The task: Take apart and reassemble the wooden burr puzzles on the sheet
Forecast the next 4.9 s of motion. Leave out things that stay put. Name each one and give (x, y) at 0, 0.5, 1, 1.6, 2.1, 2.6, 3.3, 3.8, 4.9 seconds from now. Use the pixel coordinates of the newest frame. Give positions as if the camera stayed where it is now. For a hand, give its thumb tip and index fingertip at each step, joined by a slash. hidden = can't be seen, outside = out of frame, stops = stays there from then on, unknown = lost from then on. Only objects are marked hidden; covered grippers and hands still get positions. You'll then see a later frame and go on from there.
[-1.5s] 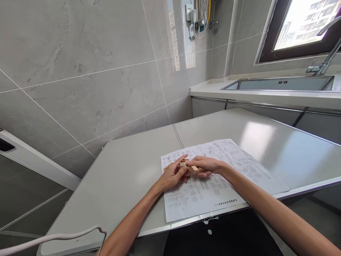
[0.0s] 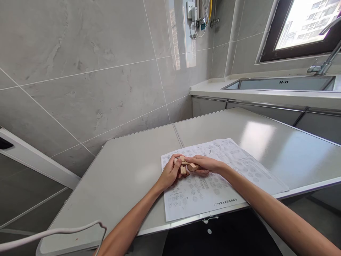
chunky wooden burr puzzle: (183, 165) (182, 162) (175, 157) (176, 157) (176, 158) (179, 160) (179, 159) (182, 162) (183, 162)
short notched wooden block: (192, 167) (191, 164) (188, 158) stops
left hand: (181, 159)/(185, 159) (192, 174)/(186, 156) (184, 161)/(177, 151) (186, 162)/(176, 150) (186, 163)/(177, 151) (187, 166)/(179, 152) (183, 161)/(180, 152) (183, 162)/(182, 156) (190, 170)/(184, 156)
right hand: (184, 159)/(198, 172) (185, 156)/(196, 167) (185, 153)/(192, 161) (185, 158)/(181, 161) (185, 152)/(187, 157) (186, 155)/(188, 157) (185, 157)/(190, 159) (186, 156)/(189, 159) (187, 151)/(187, 156)

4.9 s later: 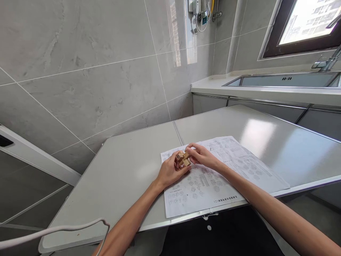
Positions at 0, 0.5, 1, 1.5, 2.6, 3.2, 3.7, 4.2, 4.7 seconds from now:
chunky wooden burr puzzle: (183, 159) (180, 156) (181, 156) (181, 155) (184, 148) (210, 135) (217, 138) stops
left hand: (190, 167)/(184, 153) (186, 161)/(183, 151) (186, 161)/(184, 151) (186, 161)/(183, 151) (182, 158)/(178, 146) (183, 162)/(180, 154) (190, 170)/(182, 156) (190, 170)/(184, 157) (170, 155)/(175, 154)
right hand: (187, 148)/(187, 154) (185, 156)/(185, 159) (185, 157)/(189, 158) (184, 158)/(185, 159) (189, 147)/(191, 154) (206, 134)/(210, 139) (213, 134)/(217, 142) (216, 135)/(218, 141) (191, 145)/(194, 149)

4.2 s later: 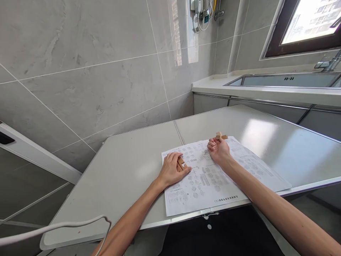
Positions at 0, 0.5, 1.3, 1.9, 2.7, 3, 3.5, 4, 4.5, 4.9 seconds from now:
flat notched wooden slat: (175, 176) (175, 176) (175, 176) (175, 176) (175, 176) (175, 176) (175, 176) (176, 172) (166, 156) (158, 149)
left hand: (191, 169)/(185, 156) (171, 154)/(175, 153) (176, 154)/(171, 163) (175, 155)/(170, 164) (174, 155)/(170, 165) (175, 156)/(170, 163) (174, 155)/(172, 164) (173, 152)/(169, 165) (157, 143)/(160, 157) (154, 142)/(159, 153)
right hand: (217, 134)/(218, 140) (192, 145)/(195, 148) (185, 180)/(177, 155) (184, 178)/(178, 156) (184, 178)/(177, 156) (184, 178)/(178, 156) (184, 177)/(178, 156) (184, 178)/(177, 156) (184, 176)/(179, 154) (183, 174)/(179, 152)

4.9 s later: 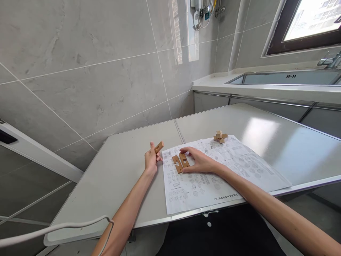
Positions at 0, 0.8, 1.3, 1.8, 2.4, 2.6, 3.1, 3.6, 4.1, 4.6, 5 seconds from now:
flat notched wooden slat: (158, 148) (169, 146) (170, 146) (176, 147) (178, 146) stops
flat slotted wooden slat: (184, 160) (188, 147) (187, 147) (183, 149) stops
left hand: (154, 141)/(159, 151) (170, 145)/(172, 148) (172, 147)/(172, 149) (177, 150)/(178, 148) (181, 153)/(181, 146) (181, 154)/(181, 145) (182, 156)/(181, 144) (182, 157)/(182, 145) (180, 157)/(183, 145) (181, 157)/(182, 144) (178, 154)/(179, 143)
right hand: (183, 172)/(179, 151) (186, 154)/(185, 144) (187, 150)/(186, 143) (186, 150)/(187, 155) (185, 150)/(191, 157) (186, 150)/(192, 157) (186, 150)/(193, 157) (185, 150)/(192, 158) (185, 153)/(193, 159) (186, 151)/(192, 158) (184, 155)/(188, 159)

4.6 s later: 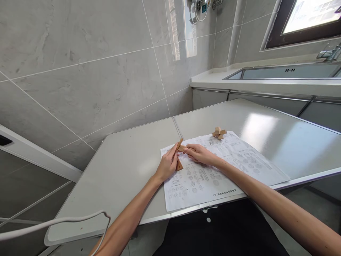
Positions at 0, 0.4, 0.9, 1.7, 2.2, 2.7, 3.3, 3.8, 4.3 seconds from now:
flat notched wooden slat: (178, 145) (178, 143) (178, 143) (178, 143) (182, 145) (182, 146) (171, 141) (172, 141) (175, 141)
flat notched wooden slat: (179, 165) (179, 165) (179, 165) (179, 165) (179, 165) (179, 165) (177, 163) (179, 163) (183, 157)
flat slotted wooden slat: (182, 149) (181, 148) (181, 148) (180, 148) (178, 146) (179, 146) (175, 144) (177, 146) (178, 146)
left hand: (179, 154)/(180, 142) (176, 152)/(177, 140) (174, 151)/(177, 141) (174, 152)/(177, 141) (179, 153)/(182, 142) (178, 153)/(183, 142) (170, 146)/(169, 137) (171, 146)/(171, 137) (173, 148)/(174, 138)
right hand: (184, 149)/(191, 155) (182, 153)/(187, 156) (183, 150)/(187, 157) (183, 151)/(186, 158) (182, 149)/(189, 156) (183, 150)/(189, 155) (180, 167)/(178, 159) (182, 172)/(180, 164) (182, 163)/(182, 152)

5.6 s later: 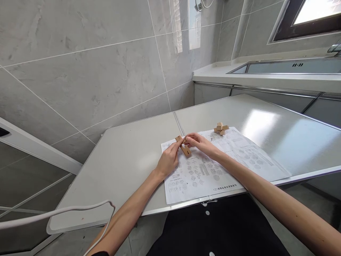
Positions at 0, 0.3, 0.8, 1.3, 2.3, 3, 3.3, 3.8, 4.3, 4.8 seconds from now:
flat notched wooden slat: (182, 142) (181, 144) (181, 145) (181, 146) (179, 147) (180, 142) (193, 129) (207, 127) (210, 127) (210, 126)
flat notched wooden slat: (186, 151) (186, 151) (186, 152) (185, 151) (183, 149) (182, 145) (193, 130) (207, 129) (211, 129) (212, 129)
flat slotted wooden slat: (180, 140) (181, 141) (181, 142) (181, 143) (179, 143) (178, 140) (193, 126) (209, 126) (213, 127) (214, 127)
left hand: (178, 151)/(185, 139) (180, 149)/(181, 137) (193, 159)/(181, 135) (191, 157)/(181, 136) (189, 154)/(178, 135) (188, 152)/(174, 132) (185, 150)/(175, 133) (184, 150)/(177, 136) (184, 151)/(179, 137) (184, 152)/(179, 139)
right hand: (187, 138)/(185, 138) (187, 138)/(184, 138) (186, 138)/(184, 141) (186, 140)/(183, 141) (187, 136)/(181, 142) (184, 146)/(186, 154) (193, 132)/(193, 138) (203, 129)/(206, 130) (206, 125)/(208, 130) (207, 124)/(209, 130)

